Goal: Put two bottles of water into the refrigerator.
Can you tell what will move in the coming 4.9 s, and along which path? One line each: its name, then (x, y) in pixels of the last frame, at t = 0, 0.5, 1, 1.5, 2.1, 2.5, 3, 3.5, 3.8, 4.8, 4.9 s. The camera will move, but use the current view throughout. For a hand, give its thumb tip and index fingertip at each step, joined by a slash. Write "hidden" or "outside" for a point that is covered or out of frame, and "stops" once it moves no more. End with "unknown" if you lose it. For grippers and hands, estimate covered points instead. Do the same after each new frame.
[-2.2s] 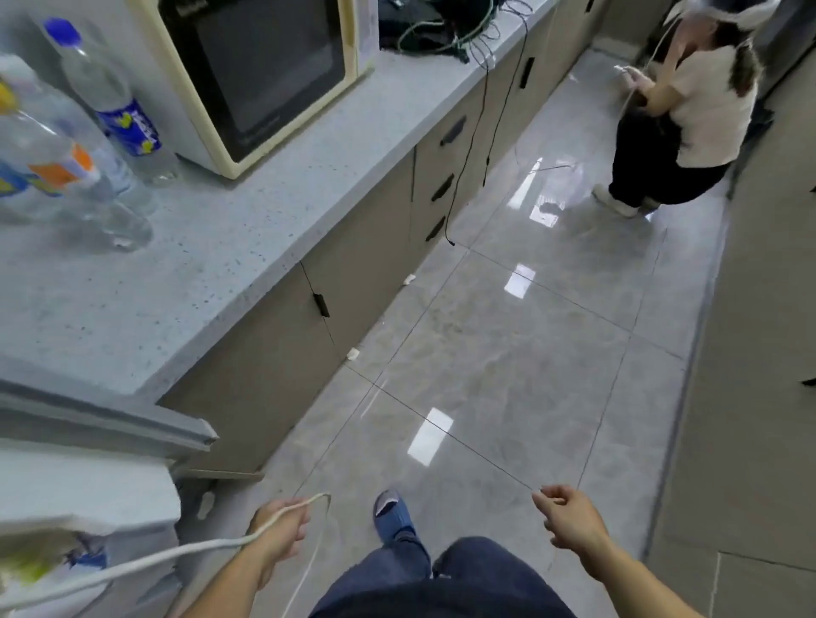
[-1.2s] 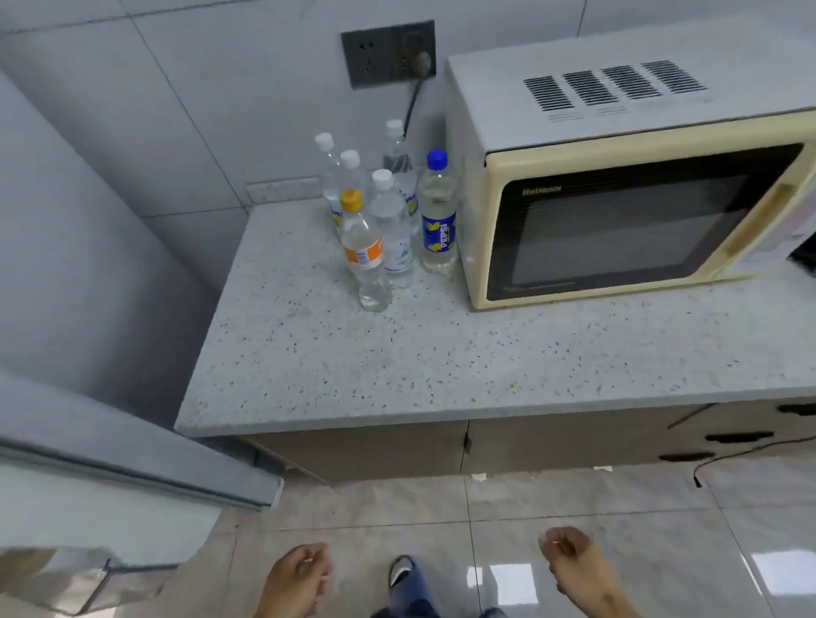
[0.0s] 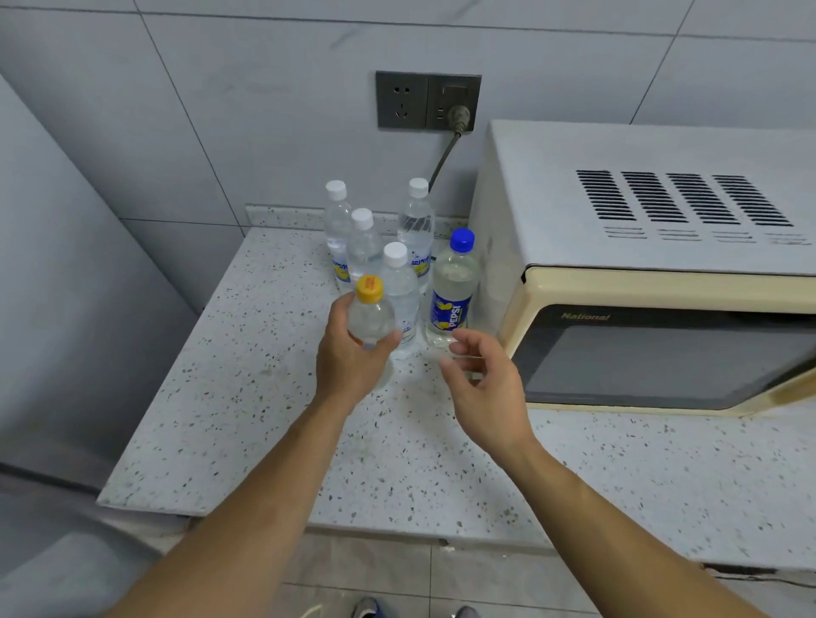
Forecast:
white-capped water bottle with blue label: (366, 259) (366, 259) (366, 259) (333, 295) (301, 378) (296, 384) (303, 566) outside outside hidden outside
white-capped water bottle with pale label: (400, 297) (400, 297) (400, 297) (384, 307) (376, 357) (382, 356) (394, 473) outside outside outside outside
yellow-capped bottle with orange label: (371, 326) (420, 337) (464, 346) (464, 346) (464, 346) (464, 346) (464, 346) (464, 346) hidden hidden hidden
left hand: (403, 326)/(363, 296) (466, 333)/(458, 320) (365, 229)/(354, 197) (343, 270)/(333, 240) (330, 379)/(284, 334) (330, 404)/(282, 378) (315, 572)/(300, 538) outside outside unknown
right hand: (444, 355)/(451, 330) (447, 306)/(452, 281) (392, 252)/(406, 220) (364, 285)/(374, 272) (345, 353)/(370, 312) (348, 381)/(389, 343) (370, 491)/(380, 455) outside outside outside outside

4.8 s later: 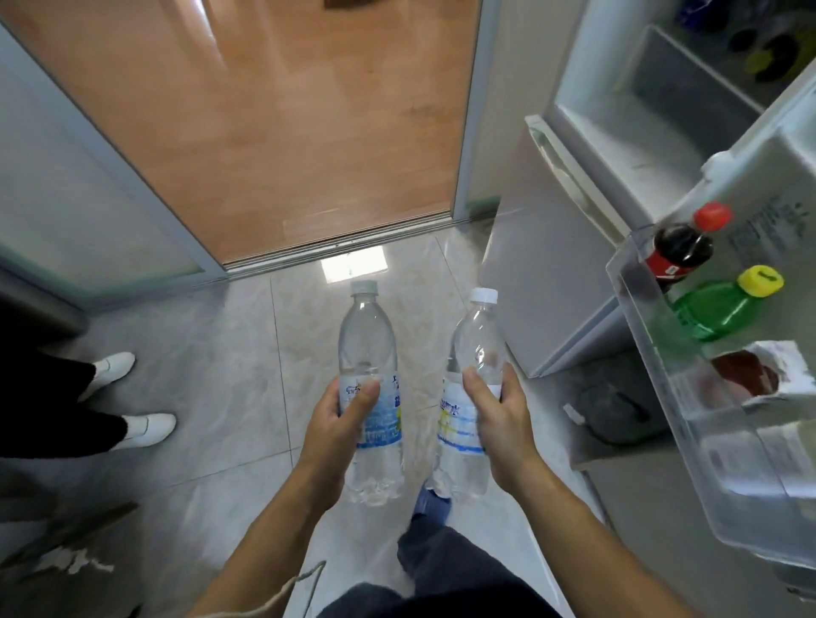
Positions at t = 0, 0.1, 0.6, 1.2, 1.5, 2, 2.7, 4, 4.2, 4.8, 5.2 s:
white-capped water bottle with blue label: (370, 398) (380, 351) (423, 211) (504, 101) (589, 42) outside outside outside outside outside hidden
white-capped water bottle with pale label: (469, 398) (474, 353) (487, 224) (547, 123) (626, 68) outside outside outside outside outside hidden
left hand: (376, 386)/(379, 380) (387, 339)/(386, 339) (429, 199)/(433, 218) (512, 88)/(518, 100) (596, 29)/(601, 39) outside outside outside outside (641, 134)/(657, 122) (482, 256)/(493, 259)
right hand: (463, 369)/(470, 359) (470, 329)/(475, 318) (488, 209)/(498, 216) (553, 116)/(567, 127) (635, 62)/(649, 75) outside outside outside outside (614, 187)/(622, 191) (403, 351)/(398, 363)

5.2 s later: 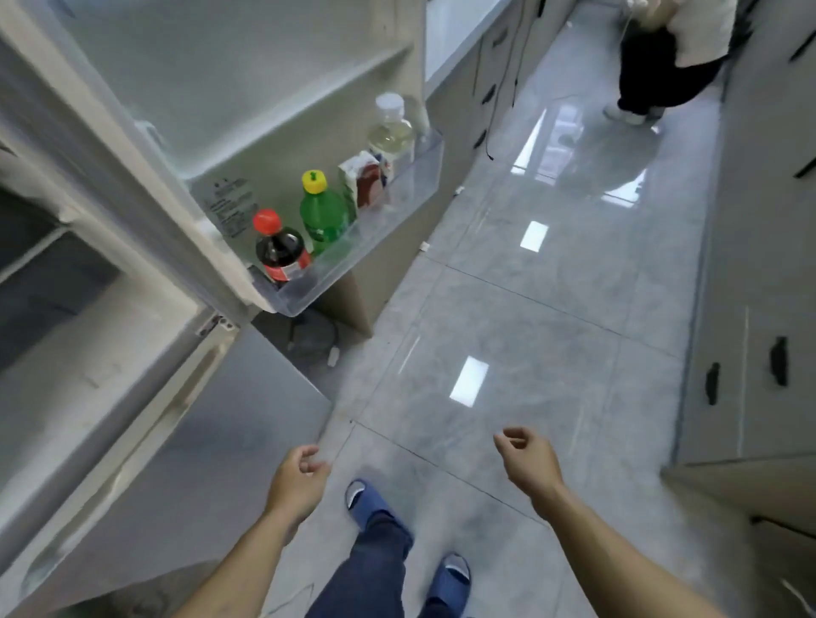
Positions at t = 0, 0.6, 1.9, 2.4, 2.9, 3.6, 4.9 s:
white-capped water bottle with blue and yellow label: hidden hidden hidden (260, 11) (260, 11) outside (333, 52)
white-capped water bottle with blue and yellow label: hidden hidden hidden outside outside outside (340, 22)
left hand: (327, 465)/(319, 454) (368, 431)/(366, 431) (471, 272)/(473, 274) (470, 170)/(471, 171) (457, 141)/(453, 144) outside outside
right hand: (496, 434)/(502, 435) (613, 531)/(613, 541) (638, 220)/(642, 223) (610, 158)/(620, 157) (493, 89)/(491, 92) outside outside

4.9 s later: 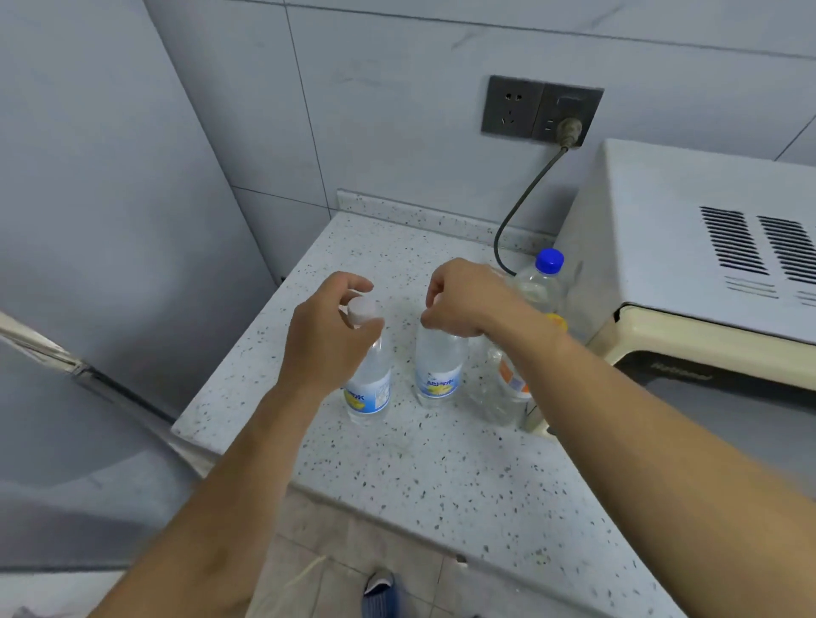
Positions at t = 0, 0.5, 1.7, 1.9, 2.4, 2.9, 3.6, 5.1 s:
white-capped water bottle with blue and yellow label: (367, 367) (358, 372) outside outside outside outside outside outside
white-capped water bottle with blue and yellow label: (439, 357) (448, 350) outside outside outside outside outside outside
left hand: (380, 318)/(369, 288) (393, 399)/(342, 353) outside outside unknown
right hand: (431, 313)/(436, 307) (411, 377)/(455, 343) outside outside outside outside outside outside

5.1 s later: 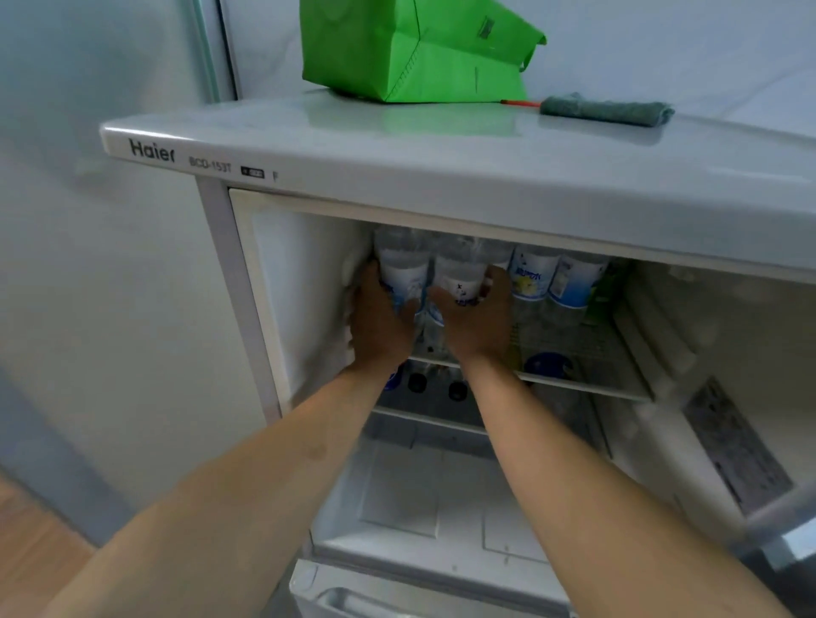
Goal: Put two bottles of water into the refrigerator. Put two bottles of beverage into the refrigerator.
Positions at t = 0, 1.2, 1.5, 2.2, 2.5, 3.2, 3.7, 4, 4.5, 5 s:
white-capped water bottle with blue and yellow label: (403, 280) (410, 319) hidden hidden hidden hidden hidden hidden hidden hidden
white-capped water bottle with blue and yellow label: (456, 283) (461, 321) hidden hidden hidden hidden hidden hidden hidden hidden
left hand: (417, 294)/(384, 257) outside outside outside outside outside outside outside outside outside
right hand: (429, 287)/(471, 268) outside outside unknown

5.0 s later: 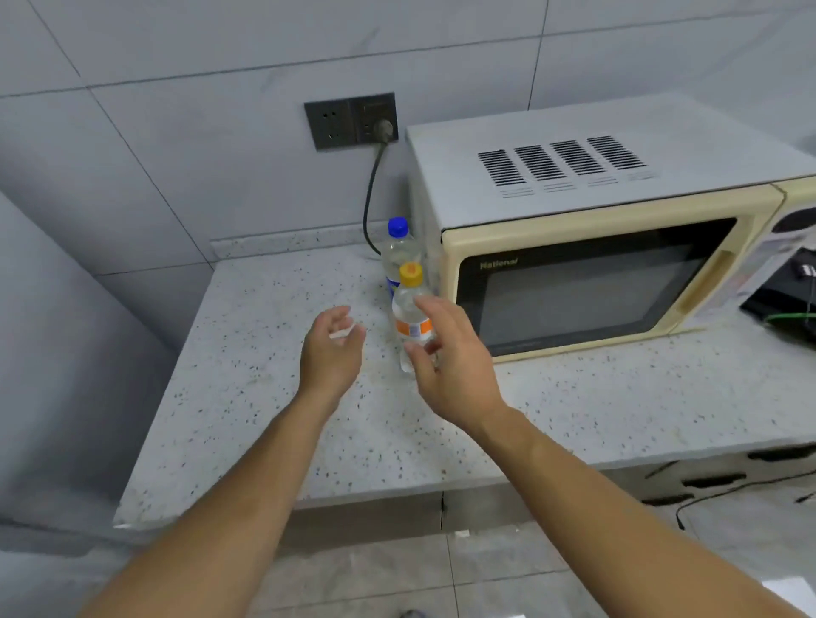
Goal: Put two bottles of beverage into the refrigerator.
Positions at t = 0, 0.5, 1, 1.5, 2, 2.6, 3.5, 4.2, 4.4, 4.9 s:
blue-capped Pepsi bottle: (398, 259) (400, 271) (399, 302) (376, 370) (381, 363) (364, 416) outside outside outside outside
yellow-capped bottle with orange label: (413, 321) (411, 336) (425, 346) (460, 389) (461, 385) (469, 402) outside outside outside outside
left hand: (358, 321)/(349, 304) (414, 229)/(411, 198) (403, 280)/(402, 262) (370, 339)/(367, 310) (402, 389)/(367, 354) (384, 440)/(365, 415) outside unknown
right hand: (408, 346)/(414, 300) (400, 294)/(401, 269) (420, 331)/(422, 308) (452, 346)/(452, 320) (435, 413)/(475, 373) (437, 420)/(468, 384) outside unknown

